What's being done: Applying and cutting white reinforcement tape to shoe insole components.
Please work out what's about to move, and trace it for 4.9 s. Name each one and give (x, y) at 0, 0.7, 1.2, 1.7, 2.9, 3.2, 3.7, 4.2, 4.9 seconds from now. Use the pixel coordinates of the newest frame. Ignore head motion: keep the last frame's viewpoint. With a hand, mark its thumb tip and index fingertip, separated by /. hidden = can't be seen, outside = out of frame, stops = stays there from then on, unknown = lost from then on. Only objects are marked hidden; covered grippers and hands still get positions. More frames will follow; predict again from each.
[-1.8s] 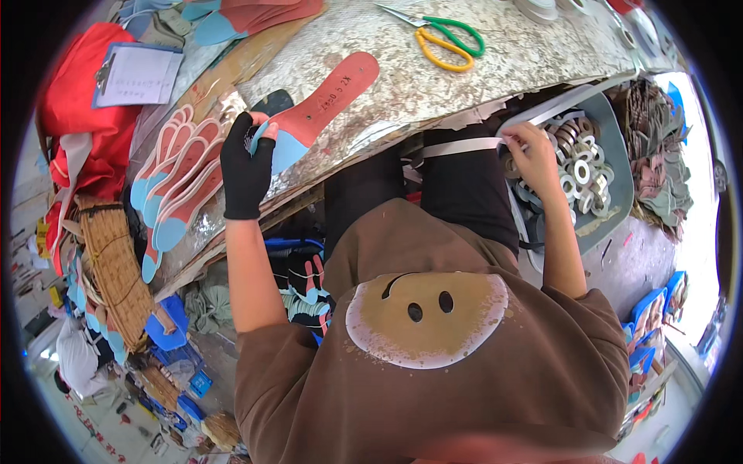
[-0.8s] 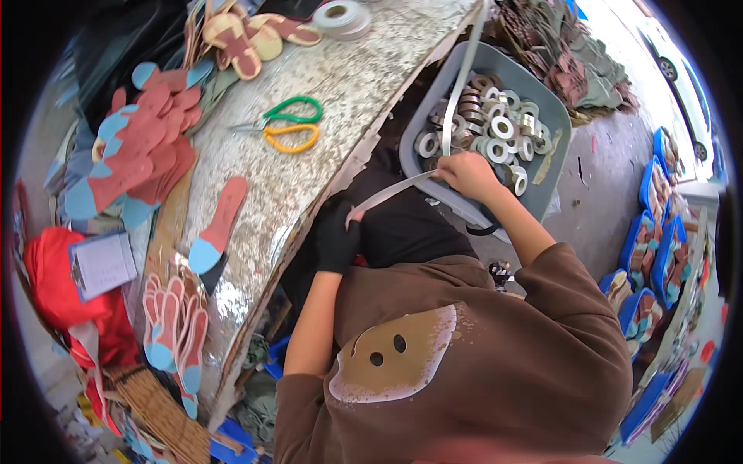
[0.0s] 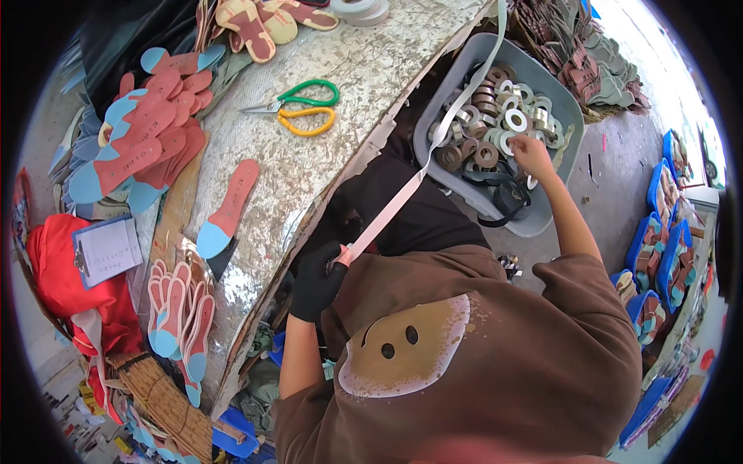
red insole with blue toe: (229, 209) (229, 209) (229, 209) (229, 209) (269, 213) (276, 207) (275, 209) (280, 207) (283, 201)
pinkish-white tape strip: (389, 212) (371, 234) (351, 269) (343, 284) (321, 239) (330, 222) (332, 222) (331, 211) (370, 218)
left hand: (348, 254)/(347, 255) (311, 295)/(307, 293) (327, 304)/(325, 294) (298, 343)/(300, 341) (241, 231)/(236, 228) (245, 227)/(225, 218) (245, 224)/(226, 215) (243, 224)/(240, 221) (257, 213)/(264, 201)
right hand: (510, 149)/(504, 142) (471, 166)/(455, 150) (449, 135)/(440, 124) (395, 177)/(415, 166) (224, 228)/(230, 226) (244, 210)/(238, 203) (247, 212)/(241, 208) (255, 204)/(257, 197) (283, 189)/(272, 189)

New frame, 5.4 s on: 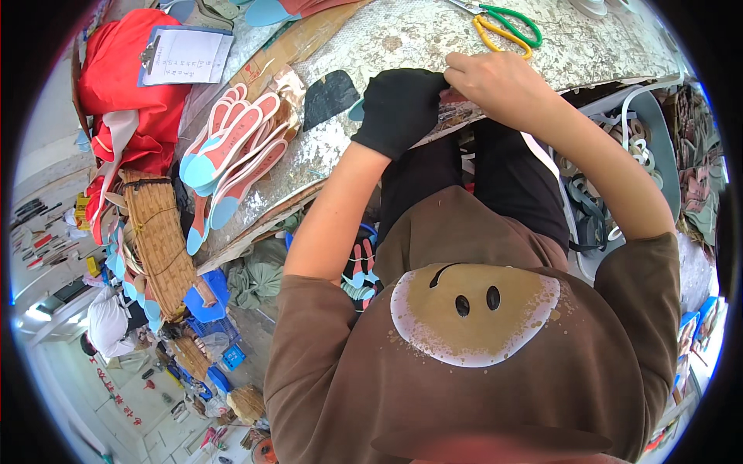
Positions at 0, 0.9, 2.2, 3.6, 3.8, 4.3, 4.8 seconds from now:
red insole with blue toe: (448, 99) (439, 143) (402, 155) (364, 150) (363, 151) (348, 120) (438, 220)
pinkish-white tape strip: (539, 153) (474, 122) (440, 142) (432, 156) (438, 161) (435, 125) (456, 137)
green and yellow scissors: (499, 23) (499, 23) (499, 23) (481, 19) (483, 20) (470, 208) (481, 202)
left hand: (430, 95)/(438, 87) (446, 146)/(426, 139) (426, 142)/(420, 133) (371, 134)/(395, 148) (376, 136)/(396, 148) (376, 101)/(377, 103) (450, 182)/(432, 163)
right hand: (469, 83)/(467, 78) (496, 112)/(518, 123) (454, 146)/(457, 145) (513, 41)/(496, 11) (519, 38)/(508, 19) (470, 263)/(457, 179) (473, 237)/(467, 177)

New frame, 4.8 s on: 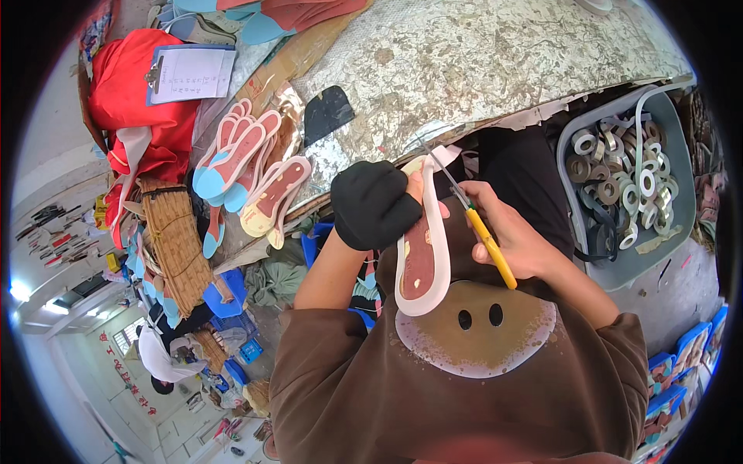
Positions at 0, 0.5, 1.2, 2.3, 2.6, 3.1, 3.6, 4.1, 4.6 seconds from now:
red insole with blue toe: (420, 241) (340, 191) (371, 176) (219, 136) (219, 136) (219, 136) hidden hidden hidden
pinkish-white tape strip: (441, 157) (435, 172) hidden hidden hidden hidden hidden hidden hidden
green and yellow scissors: (474, 218) (491, 80) (490, 32) stops
yellow-backed red insole: (275, 194) (275, 194) (275, 194) (242, 164) (224, 141) (213, 154) hidden hidden hidden
yellow-backed red insole: (280, 227) (280, 227) (280, 227) (280, 227) (280, 227) (261, 192) (237, 155) (219, 144) (212, 145)
left hand: (437, 201)/(415, 185) (354, 182)/(362, 171) (379, 167)/(376, 164) (243, 189)/(227, 170) (214, 151)/(195, 136) (267, 210)/(263, 189) (261, 165)/(231, 157) (234, 139)/(213, 129) (261, 154)/(238, 144)
right hand: (461, 256)/(461, 192) (502, 114)/(496, 71) (443, 198)/(449, 196) (457, 191)/(461, 191) (463, 180)/(468, 182) (465, 176)/(469, 177) (454, 186)/(459, 181) (557, 159)/(560, 157) (629, 210)/(631, 216)

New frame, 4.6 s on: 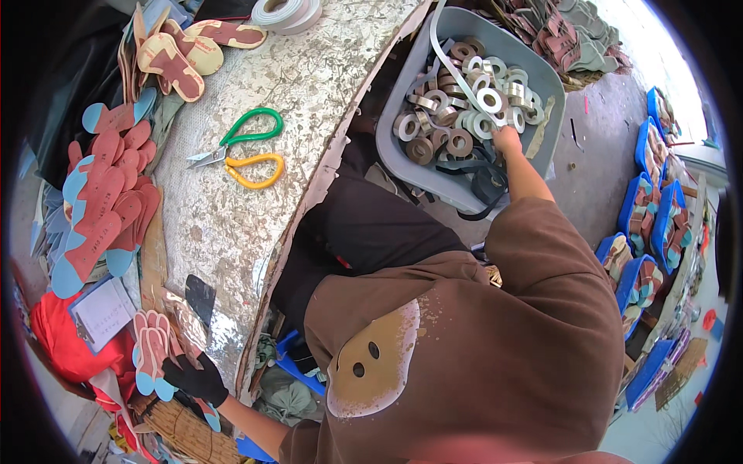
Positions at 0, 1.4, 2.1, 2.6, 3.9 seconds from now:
green and yellow scissors: (241, 151) (241, 151) (241, 151) (242, 145) (348, 293)
long white tape strip: (455, 72) (360, 237) (325, 331) (322, 327) (343, 289)
left hand: (189, 349)/(170, 353) (274, 344)/(279, 331) (250, 332)/(254, 325) (250, 335)/(252, 326) (296, 309)/(305, 308)
right hand: (494, 130)/(500, 132) (457, 62)/(452, 56) (357, 152)/(342, 138) (276, 129)/(253, 126) (360, 325)/(342, 282)

